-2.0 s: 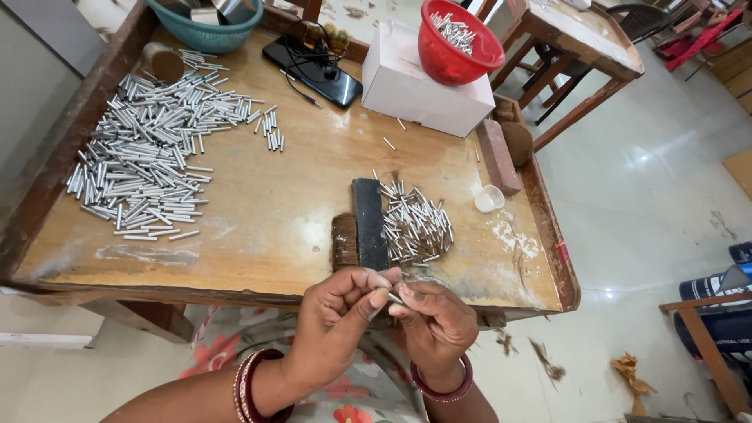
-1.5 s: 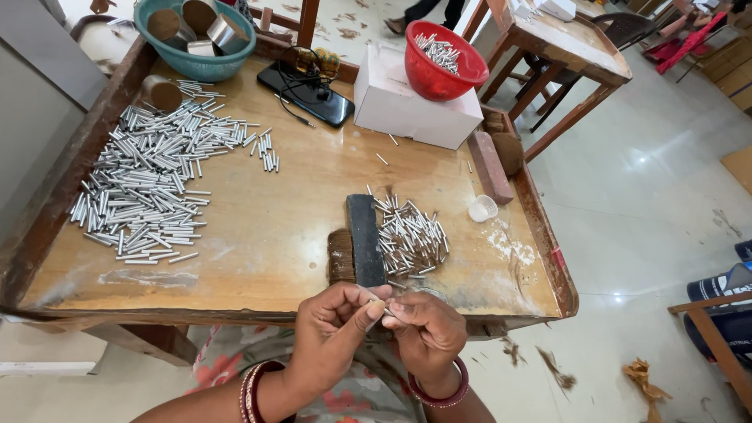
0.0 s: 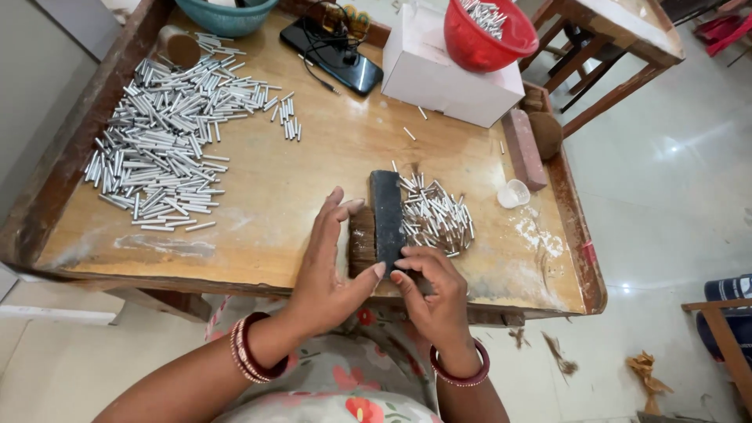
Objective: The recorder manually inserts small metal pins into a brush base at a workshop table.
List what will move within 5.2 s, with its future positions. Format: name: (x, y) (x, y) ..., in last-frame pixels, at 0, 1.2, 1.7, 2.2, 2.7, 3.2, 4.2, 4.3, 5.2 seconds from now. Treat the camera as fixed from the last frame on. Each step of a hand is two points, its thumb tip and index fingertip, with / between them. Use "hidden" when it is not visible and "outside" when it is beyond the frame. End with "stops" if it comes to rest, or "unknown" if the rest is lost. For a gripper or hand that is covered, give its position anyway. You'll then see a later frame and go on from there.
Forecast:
small tuft of brown bristles: hidden hidden (391, 283) (389, 283) (388, 285) (444, 286) hidden hidden hidden
left hand: (379, 274)/(362, 207) (349, 273)/(346, 264) (386, 282)/(376, 284) (374, 276)/(370, 282) (375, 281)/(368, 288) (232, 102)/(233, 101) (398, 262)/(400, 265) (395, 263)/(398, 267) (391, 280)/(397, 278)
right hand: (398, 273)/(402, 261) (388, 259)/(390, 254) (393, 288)/(399, 271) (401, 299)/(405, 268) (391, 286)/(395, 285) (441, 281)/(443, 277) (431, 285)/(430, 280) (429, 285)/(430, 280) (411, 298)/(431, 288)

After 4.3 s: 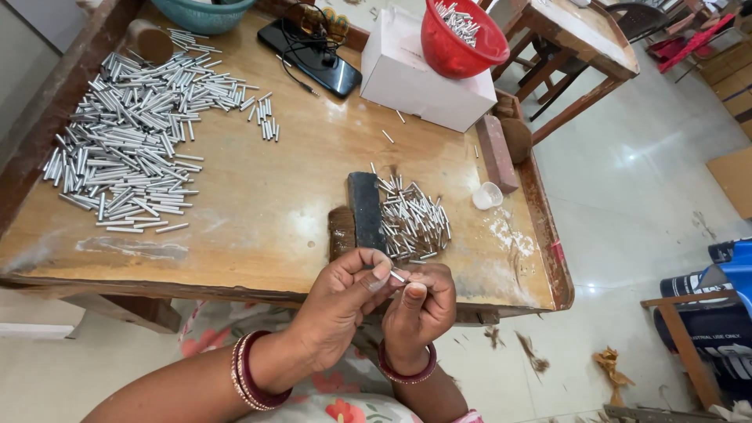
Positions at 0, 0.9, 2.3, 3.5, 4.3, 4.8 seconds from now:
left hand: (382, 266)/(385, 271) (379, 284)/(384, 281) (355, 258)/(340, 208) (347, 279)/(341, 256) (363, 286)/(361, 293) (370, 286)/(355, 300)
right hand: (416, 288)/(416, 283) (398, 301)/(418, 291) (371, 267)/(380, 257) (378, 280)/(385, 273) (380, 314)/(387, 277) (385, 292)/(385, 291)

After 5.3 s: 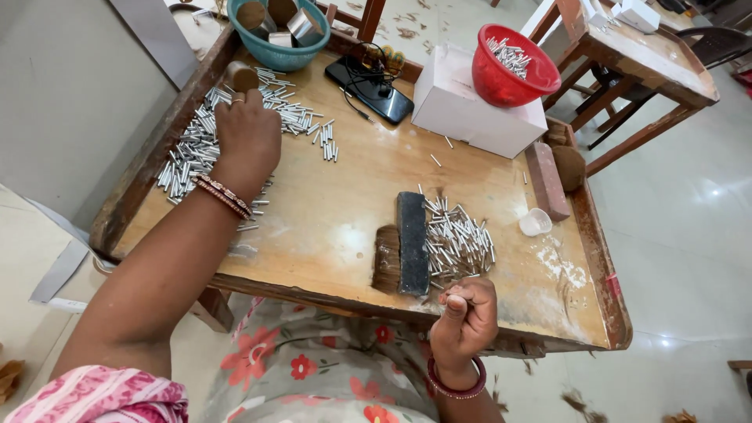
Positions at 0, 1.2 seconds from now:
left hand: (266, 129)/(267, 130) (421, 284)/(425, 287)

